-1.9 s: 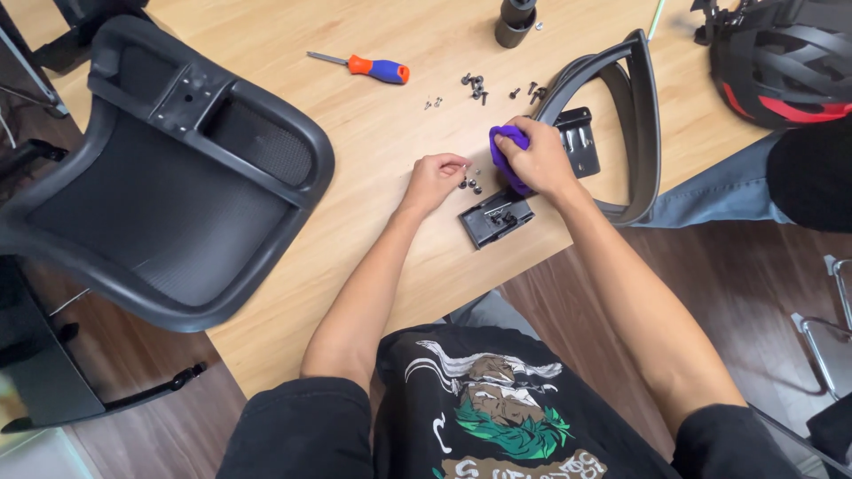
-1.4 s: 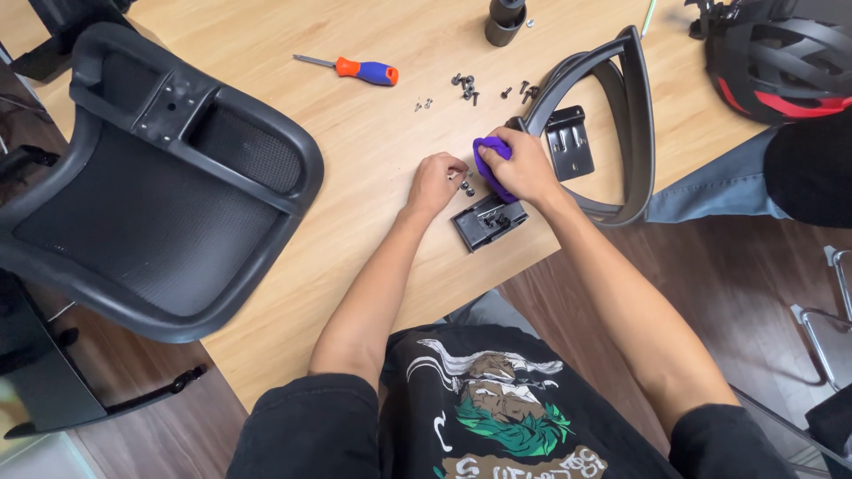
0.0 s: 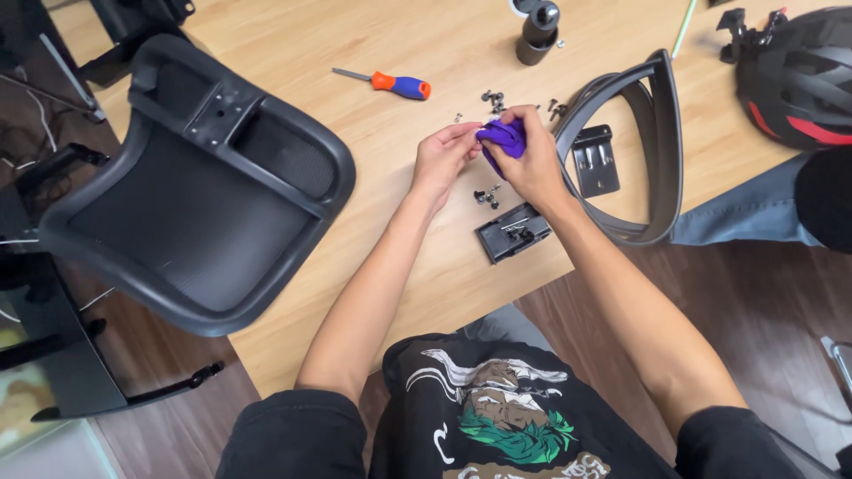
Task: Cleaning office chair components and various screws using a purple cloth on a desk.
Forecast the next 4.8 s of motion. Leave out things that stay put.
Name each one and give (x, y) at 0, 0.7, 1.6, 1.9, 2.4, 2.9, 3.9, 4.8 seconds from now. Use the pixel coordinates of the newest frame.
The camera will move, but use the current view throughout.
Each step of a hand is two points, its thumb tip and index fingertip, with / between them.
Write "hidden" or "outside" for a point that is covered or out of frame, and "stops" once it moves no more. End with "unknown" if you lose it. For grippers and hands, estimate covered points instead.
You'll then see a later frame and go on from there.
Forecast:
purple cloth: (502, 141) (495, 174) (510, 156) (509, 164) (512, 161) (516, 154) (492, 159) (504, 161)
small silver washer: (481, 129) (484, 141) (469, 190) (473, 192) (488, 188) (488, 188) hidden hidden
small silver washer: (458, 117) (458, 117) (458, 117) (458, 117) (458, 117) (469, 112) (475, 134) (488, 130)
left hand: (475, 135)/(480, 126) (480, 144)/(479, 135) (467, 177)/(473, 171) (472, 183)/(478, 179) (471, 170)/(477, 167) (469, 124)/(464, 121) (473, 137)/(476, 127) (485, 138)/(492, 125)
right hand: (485, 141)/(506, 116) (491, 147)/(482, 148) (500, 135)/(499, 137) (496, 146)/(497, 147) (500, 144)/(500, 144) (507, 137)/(506, 137) (481, 134)/(475, 136) (499, 132)/(485, 137)

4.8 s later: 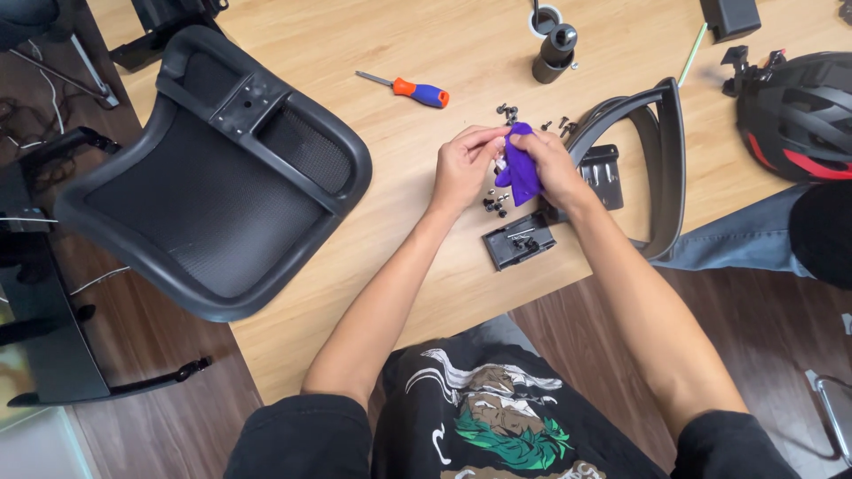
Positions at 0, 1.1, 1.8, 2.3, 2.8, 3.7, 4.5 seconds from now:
purple cloth: (519, 165) (552, 164) (530, 193) (520, 152) (496, 178) (514, 149) (514, 167)
small silver washer: (509, 132) (494, 189) stops
short black screw: hidden (514, 115) (518, 117) (509, 123) (480, 147) (490, 137) hidden
left hand: (502, 142)/(510, 130) (486, 187)/(489, 186) (512, 133)/(509, 125) (502, 134)/(504, 133) (475, 148)/(478, 148) (490, 138)/(490, 128) (497, 146)/(494, 135)
right hand: (517, 137)/(502, 141) (550, 148)/(538, 138) (530, 178)/(517, 168) (511, 134)/(513, 119) (486, 151)/(477, 160) (517, 129)/(513, 114) (507, 141)/(500, 136)

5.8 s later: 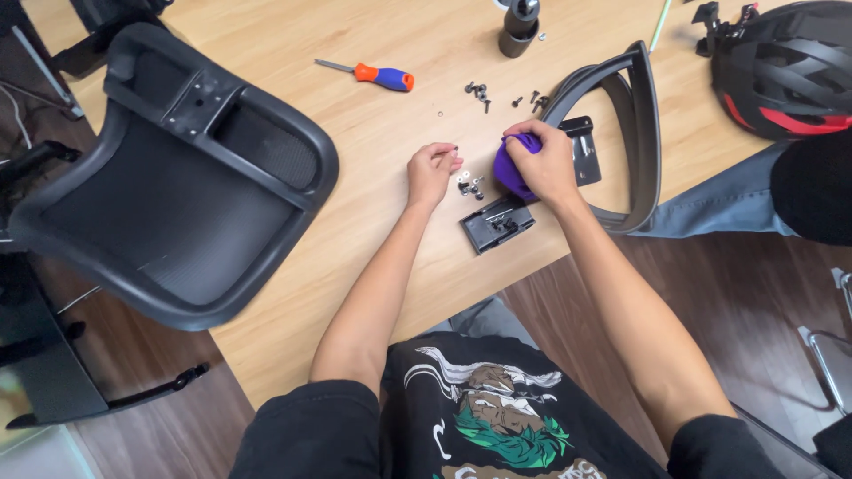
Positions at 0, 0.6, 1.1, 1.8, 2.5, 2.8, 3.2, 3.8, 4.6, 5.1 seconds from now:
purple cloth: (514, 164) (512, 167) (528, 153) (508, 143) (474, 156) (480, 172) (480, 167) (511, 160) (521, 161) (523, 161)
short black screw: (455, 148) (475, 154) stops
short black screw: (469, 88) (469, 88) (469, 88) (494, 117) (456, 142) (464, 139) (462, 146) (463, 154) (469, 162) (469, 162)
left hand: (453, 152)/(455, 149) (473, 157)/(474, 150) (468, 119)/(472, 96) (487, 128)/(489, 123) (452, 135)/(454, 131) (462, 143)/(463, 132) (461, 145)/(461, 130) (461, 155)/(468, 150) (479, 137)/(484, 119) (479, 116)/(478, 113)
right hand: (510, 139)/(510, 134) (506, 147)/(505, 141) (528, 130)/(525, 127) (501, 128)/(506, 109) (464, 155)/(460, 137) (472, 138)/(466, 137) (468, 150)/(470, 140) (507, 137)/(511, 131) (516, 140)/(518, 134) (519, 140)/(520, 136)

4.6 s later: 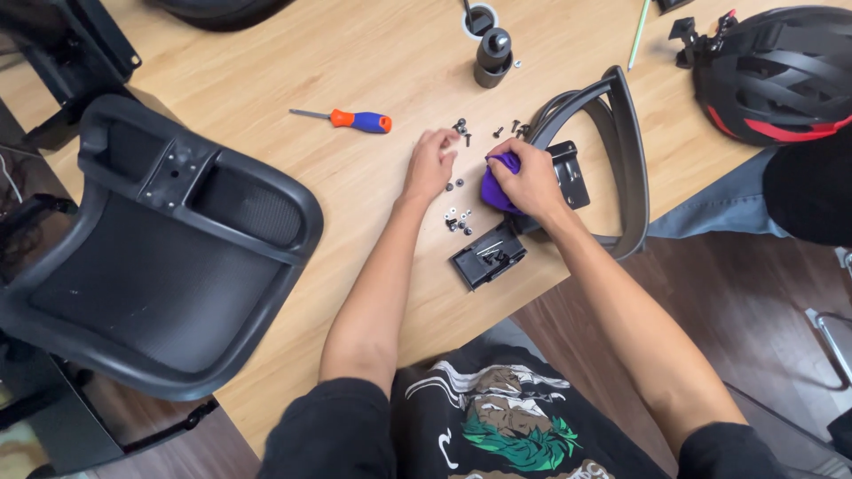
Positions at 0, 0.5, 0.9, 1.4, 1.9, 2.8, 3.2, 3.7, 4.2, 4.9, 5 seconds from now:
purple cloth: (499, 182) (501, 183) (475, 152) (463, 175) (464, 175) (481, 171) (496, 173) (495, 176) (500, 177) (494, 169) (487, 165)
short black screw: (457, 126) (458, 134) (454, 135) (447, 145) (449, 145) (438, 151) (446, 165) (453, 175) hidden hidden hidden
left hand: (457, 158)/(460, 139) (456, 135)/(455, 132) (454, 137)/(455, 135) (444, 145)/(444, 140) (441, 147)/(448, 137) (435, 154)/(442, 139) (448, 166)/(446, 160) (454, 170)/(451, 162) (460, 133)/(461, 128) (461, 139)/(467, 133) (465, 141)/(472, 135)
right hand: (492, 162)/(494, 155) (494, 163)/(495, 157) (464, 155)/(475, 120) (454, 152)/(453, 145) (451, 156)/(462, 141) (476, 156)/(484, 135) (491, 156)/(500, 140) (490, 159)/(498, 144) (495, 161)/(504, 147) (485, 154)/(495, 138) (479, 153)/(487, 134)

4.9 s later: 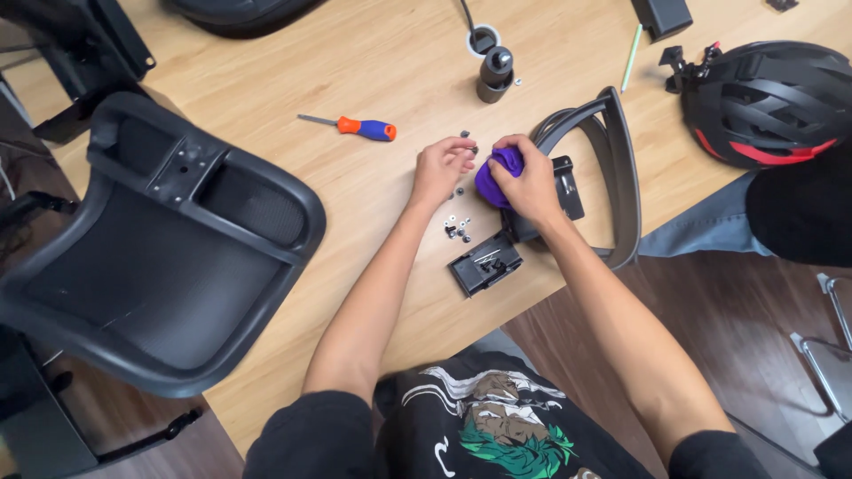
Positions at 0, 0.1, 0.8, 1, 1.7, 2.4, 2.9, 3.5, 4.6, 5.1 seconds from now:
purple cloth: (498, 177) (492, 173) (472, 180) (480, 164) (469, 187) (476, 189) (469, 185) (470, 184) (490, 185) (506, 180)
short black screw: (473, 150) (478, 150) (461, 158) (462, 146) (463, 160) (462, 162) (460, 164) (460, 171) (447, 189) hidden
left hand: (466, 150)/(471, 146) (470, 152)/(477, 147) (457, 153)/(462, 142) (458, 150)/(458, 139) (460, 157)/(460, 154) (463, 166)/(467, 154) (456, 163)/(463, 152) (460, 169)/(463, 166) (433, 189)/(436, 183) (473, 144)/(473, 137)
right hand: (490, 162)/(500, 148) (484, 161)/(492, 143) (468, 153)/(469, 153) (473, 147)/(487, 128) (470, 163)/(467, 151) (472, 167)/(470, 161) (459, 169)/(468, 162) (464, 188)/(467, 172) (485, 169)/(489, 161) (503, 166)/(508, 155)

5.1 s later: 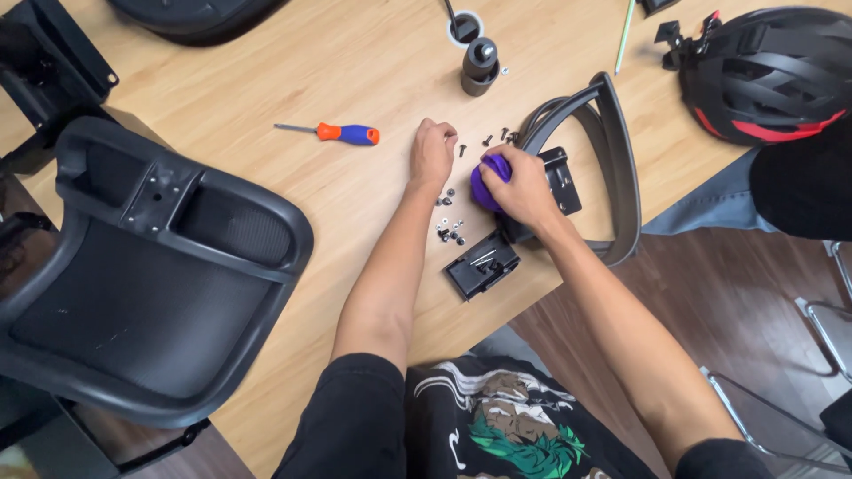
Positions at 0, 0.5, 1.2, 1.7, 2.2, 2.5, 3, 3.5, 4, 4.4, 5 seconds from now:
purple cloth: (489, 182) (465, 161) (445, 182) (449, 179) (449, 189) (443, 192) (446, 186) (447, 183) (460, 191) (492, 190) (493, 209)
short black screw: (450, 134) (442, 146) (420, 179) (420, 178) (427, 186) (422, 179) (420, 184) (421, 186) (418, 189) (411, 183) hidden
left hand: (454, 139)/(454, 132) (447, 148)/(453, 132) (427, 159)/(431, 144) (430, 158)/(431, 152) (434, 168)/(439, 156) (430, 157)/(433, 149) (430, 165)/(435, 152) (432, 163)/(436, 152) (432, 173)/(438, 157) (430, 175)/(427, 168) (456, 148)/(459, 134)
right hand: (484, 168)/(489, 155) (453, 157)/(463, 134) (438, 170)/(439, 155) (438, 169)/(444, 151) (446, 159)/(431, 165) (431, 184)/(436, 166) (442, 166)/(441, 165) (438, 175)/(439, 161) (451, 165)/(453, 165) (490, 162)/(492, 163) (486, 186)/(489, 185)

